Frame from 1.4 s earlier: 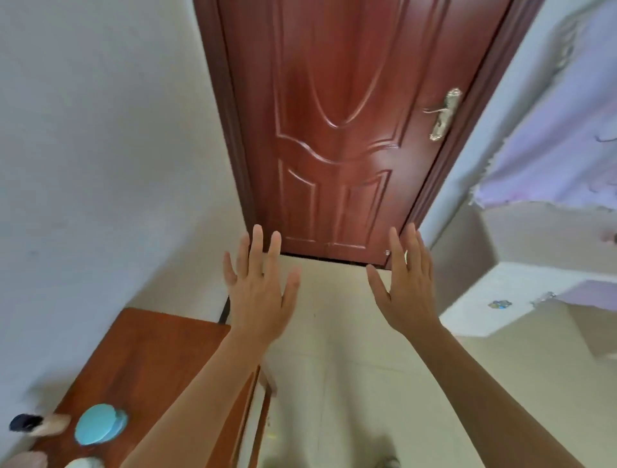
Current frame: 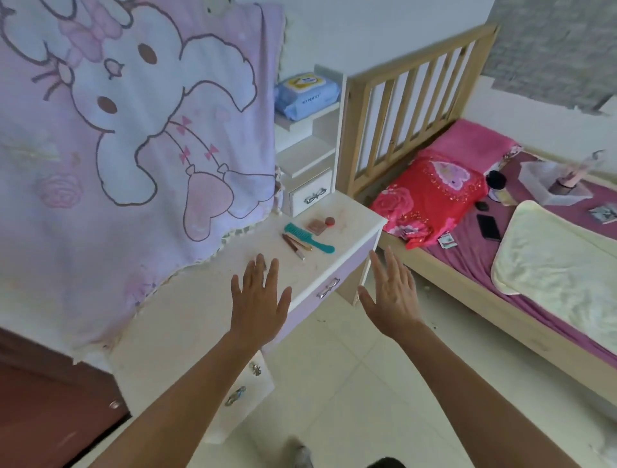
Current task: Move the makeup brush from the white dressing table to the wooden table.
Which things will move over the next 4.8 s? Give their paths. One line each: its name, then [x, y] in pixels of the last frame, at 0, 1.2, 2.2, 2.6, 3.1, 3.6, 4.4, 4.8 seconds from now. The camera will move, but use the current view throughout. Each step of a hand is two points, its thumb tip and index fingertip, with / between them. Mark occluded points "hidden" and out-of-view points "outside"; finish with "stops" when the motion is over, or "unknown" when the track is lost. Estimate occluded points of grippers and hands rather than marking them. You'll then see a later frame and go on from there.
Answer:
brown makeup pencil with white cap: [293, 247] [293, 247] [244, 234] [130, 433] hidden hidden hidden hidden
gold makeup brush: [299, 242] [299, 242] [274, 215] [161, 323] hidden hidden hidden hidden
left hand: [286, 286]/[271, 266] [288, 251]/[279, 252] [258, 239]/[258, 246] [172, 428]/[169, 439] unknown
right hand: [362, 287]/[377, 253] [306, 247]/[311, 246] [288, 219]/[290, 223] [196, 317]/[194, 326] unknown

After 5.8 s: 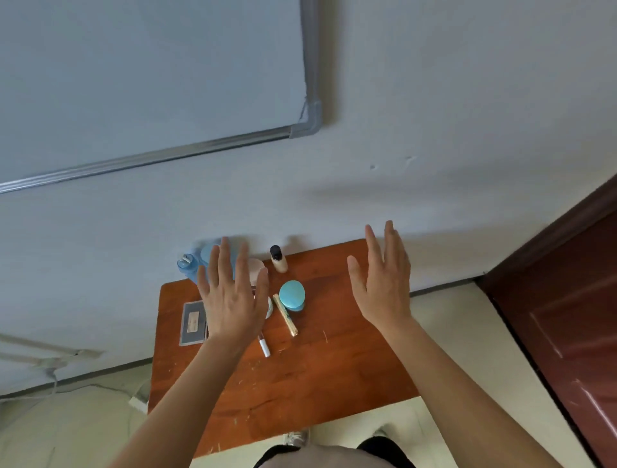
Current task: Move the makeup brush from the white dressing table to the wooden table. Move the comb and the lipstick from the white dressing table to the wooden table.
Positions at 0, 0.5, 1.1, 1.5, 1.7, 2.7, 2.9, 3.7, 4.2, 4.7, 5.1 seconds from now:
left hand: [263, 270]/[242, 245] [483, 327]/[484, 275] unknown
right hand: [354, 256]/[370, 226] [583, 435]/outside unknown

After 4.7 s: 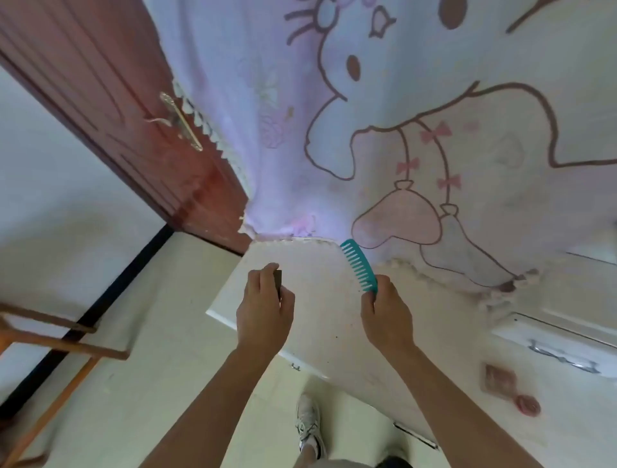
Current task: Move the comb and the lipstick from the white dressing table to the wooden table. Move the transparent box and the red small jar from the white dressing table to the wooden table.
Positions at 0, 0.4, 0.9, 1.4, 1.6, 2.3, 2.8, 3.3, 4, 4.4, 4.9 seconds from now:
teal comb: [360, 267] [68, 344] outside outside outside outside outside outside stops
dark lipstick tube: [279, 282] outside outside outside outside outside outside stops
left hand: [280, 289]/[277, 268] outside outside outside outside outside outside outside outside outside outside
right hand: [371, 291]/[372, 284] [93, 360]/[94, 346] outside outside outside outside outside outside outside outside outside

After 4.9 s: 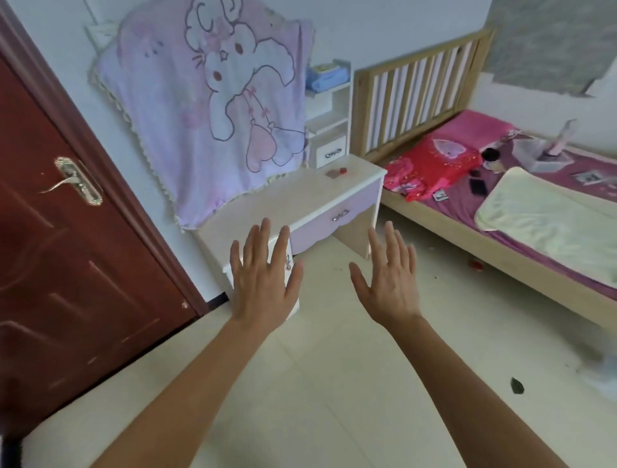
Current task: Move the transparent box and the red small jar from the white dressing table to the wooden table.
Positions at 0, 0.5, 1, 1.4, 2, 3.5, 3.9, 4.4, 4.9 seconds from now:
small transparent square box: [333, 174] [333, 174] [333, 174] [333, 174] [333, 174] [320, 162] [323, 252] outside outside
small red jar: [343, 170] [343, 170] [343, 170] [343, 170] [343, 170] [332, 138] [313, 208] [202, 373] outside
left hand: [295, 261]/[282, 232] [354, 181]/[343, 169] [368, 138]/[358, 134] [353, 138]/[341, 131] [334, 171]/[325, 167] [330, 166]/[323, 162] [335, 252]/[332, 254] [238, 449]/outside outside
right hand: [356, 264]/[375, 230] [394, 188]/[404, 168] [404, 143]/[408, 134] [378, 134]/[375, 126] [344, 163]/[339, 160] [331, 148]/[327, 144] [312, 226]/[303, 220] [204, 400]/[189, 391] outside

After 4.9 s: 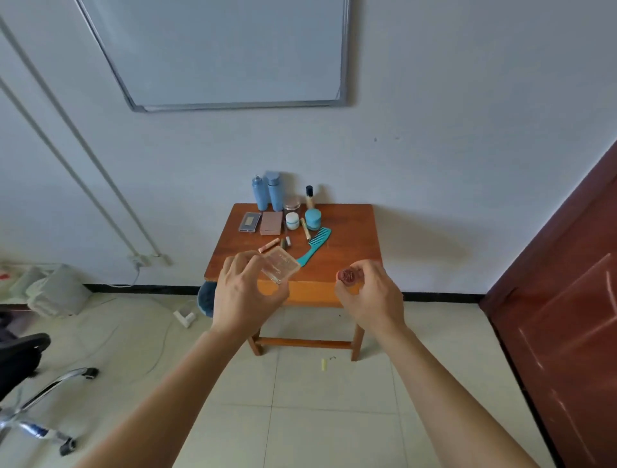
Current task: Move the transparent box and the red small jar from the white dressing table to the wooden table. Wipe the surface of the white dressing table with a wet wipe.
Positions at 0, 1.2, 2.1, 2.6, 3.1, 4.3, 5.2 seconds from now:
small transparent square box: [279, 264] [256, 243] hidden hidden hidden hidden hidden
small red jar: [347, 276] [289, 229] [290, 223] hidden hidden hidden hidden
left hand: [285, 284]/[270, 262] [255, 248]/[252, 239] [312, 196]/[311, 197] [381, 223]/[384, 227] [514, 352]/[517, 356] unknown
right hand: [336, 278]/[350, 271] [291, 243]/[298, 238] [363, 223]/[373, 223] [459, 276]/[475, 272] outside unknown

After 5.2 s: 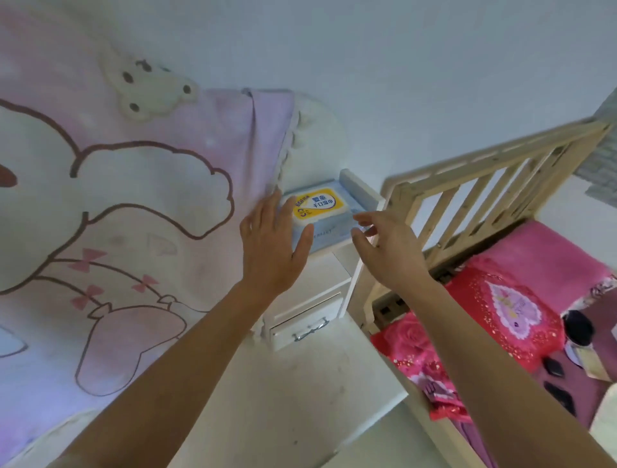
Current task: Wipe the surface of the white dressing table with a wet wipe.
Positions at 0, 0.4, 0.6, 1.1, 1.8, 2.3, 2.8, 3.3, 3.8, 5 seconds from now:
left hand: [307, 227]/[291, 203] [310, 225]/[281, 199] [314, 224]/[280, 197] [311, 225]/[282, 197] [312, 226]/[284, 201] [319, 205]/[302, 202] [286, 206]/[286, 218] stops
right hand: [356, 229]/[357, 216] [323, 217]/[319, 192] [326, 216]/[317, 190] [319, 159]/[321, 168] [315, 195]/[323, 204] [316, 187]/[319, 194] [319, 203]/[314, 205] [314, 207]/[309, 205] [316, 199]/[319, 203] [311, 180]/[314, 190]

